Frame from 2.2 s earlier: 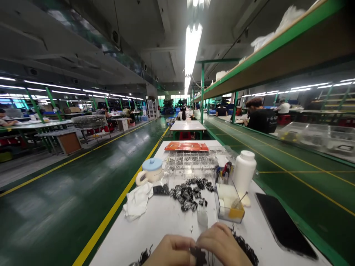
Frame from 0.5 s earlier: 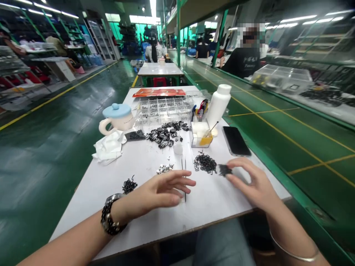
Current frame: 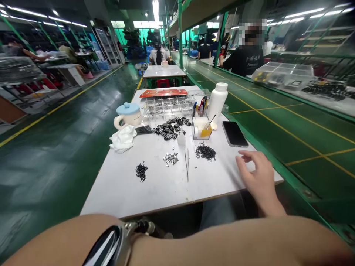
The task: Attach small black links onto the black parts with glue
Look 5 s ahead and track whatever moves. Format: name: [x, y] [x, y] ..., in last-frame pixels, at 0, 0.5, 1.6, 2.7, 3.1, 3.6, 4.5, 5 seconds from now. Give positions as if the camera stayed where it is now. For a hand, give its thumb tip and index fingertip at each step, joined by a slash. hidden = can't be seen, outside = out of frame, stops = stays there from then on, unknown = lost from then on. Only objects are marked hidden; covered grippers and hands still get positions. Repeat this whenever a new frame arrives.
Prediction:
black part with silver pattern: [241, 155] [261, 157] hidden hidden [238, 155] stops
black part with silver pattern: hidden hidden [162, 140] [170, 153] stops
right hand: [238, 159]/[238, 154] [256, 157]/[264, 151] [207, 148]/[206, 142] [173, 149]/[175, 150] [175, 149]/[172, 148] [176, 147]/[176, 145] [173, 153]/[176, 150] [181, 137]/[182, 141]

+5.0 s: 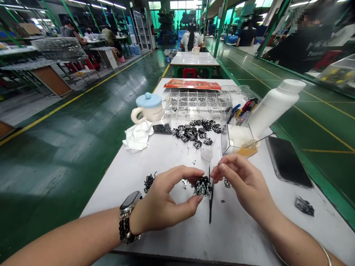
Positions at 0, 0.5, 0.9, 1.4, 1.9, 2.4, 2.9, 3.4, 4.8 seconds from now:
black part with silver pattern: [203, 188] [207, 195] [205, 189] [204, 187] [204, 188] [204, 188] [204, 188] [204, 187] [213, 213]
small translucent glue bottle: [207, 153] [207, 153] [219, 154] [251, 169] [247, 169] [247, 169] [250, 169] [247, 169] [210, 154]
left hand: [197, 197]/[204, 174] [200, 207]/[206, 183] [203, 199]/[207, 180] [200, 197]/[205, 178] [200, 197]/[205, 179] [200, 197]/[205, 178] [200, 197]/[205, 179] [200, 197]/[205, 179] [205, 227]/[215, 207]
right hand: [221, 164]/[220, 167] [209, 161]/[218, 153] [213, 154]/[222, 156] [252, 165]/[253, 173] [243, 164]/[248, 173] [243, 165]/[248, 174] [246, 164]/[251, 173] [242, 165]/[248, 175] [199, 165]/[196, 167]

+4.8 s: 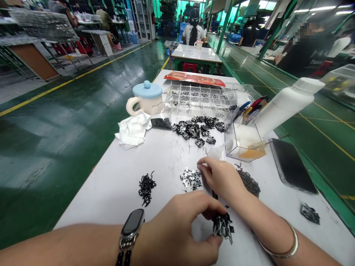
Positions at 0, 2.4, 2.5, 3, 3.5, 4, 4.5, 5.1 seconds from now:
black part with silver pattern: [223, 225] [204, 183] [202, 185] [209, 190] [215, 196] [215, 197] [212, 192] [213, 194]
small black link: hidden [225, 171] [224, 174] [224, 186] [220, 192] hidden hidden hidden
left hand: [214, 242]/[226, 218] [206, 188]/[203, 168] [205, 187]/[203, 168] [206, 201]/[214, 179] [210, 209]/[220, 182] [213, 210]/[220, 184] [210, 203]/[215, 182] [211, 206]/[215, 184]
right hand: [202, 165]/[198, 167] [229, 174]/[219, 173] [228, 175]/[218, 175] [225, 192]/[222, 187] [225, 201]/[221, 195] [221, 200]/[217, 198] [219, 191]/[224, 200] [223, 195]/[231, 206]

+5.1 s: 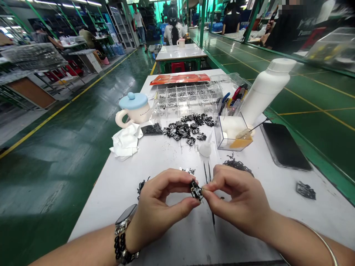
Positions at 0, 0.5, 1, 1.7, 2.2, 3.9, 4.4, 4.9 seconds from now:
black part with silver pattern: [196, 191] [197, 193] [195, 192] [196, 191] [194, 189] hidden hidden [195, 198]
right hand: [206, 190]/[213, 199] [205, 191]/[210, 199] [201, 192]/[204, 196] [200, 194]/[201, 192] [198, 193]/[200, 190] unknown

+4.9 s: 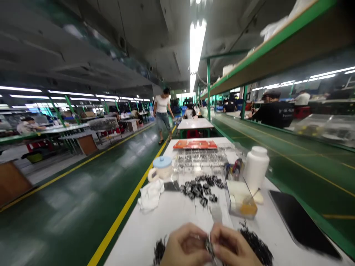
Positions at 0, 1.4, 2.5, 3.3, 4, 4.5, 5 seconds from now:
left hand: [211, 256]/[206, 239] [216, 260]/[213, 237] [213, 256]/[214, 239] [216, 259]/[216, 243] [212, 248]/[210, 232] stops
right hand: [212, 250]/[214, 251] [216, 248]/[219, 250] [216, 252]/[220, 252] [216, 254]/[220, 257] [214, 241]/[216, 245] [218, 241]/[222, 247] [217, 240]/[224, 250]

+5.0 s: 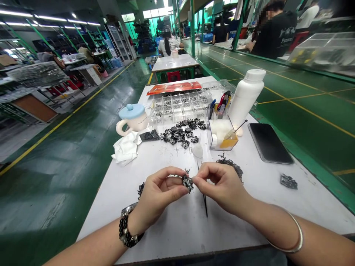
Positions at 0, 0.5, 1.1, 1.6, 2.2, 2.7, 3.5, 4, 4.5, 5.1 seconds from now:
black part with silver pattern: [187, 183] [188, 183] [189, 186] [191, 186] [189, 187] [187, 185] [186, 184] [186, 186] [184, 185] [189, 198]
left hand: [189, 190]/[186, 175] [189, 190]/[186, 176] [191, 193]/[188, 177] [192, 194]/[189, 179] [190, 194]/[188, 178] [189, 195]/[186, 177] [187, 195]/[185, 176] [188, 197]/[187, 178] [187, 195]/[184, 177] [190, 207]/[191, 191]
right hand: [193, 180]/[201, 187] [194, 182]/[201, 188] [196, 185]/[204, 192] [196, 185]/[205, 193] [192, 188]/[194, 188] [190, 184]/[195, 189] [195, 189]/[193, 189] [191, 188]/[192, 185] [191, 201]/[186, 188] [197, 200]/[192, 199]

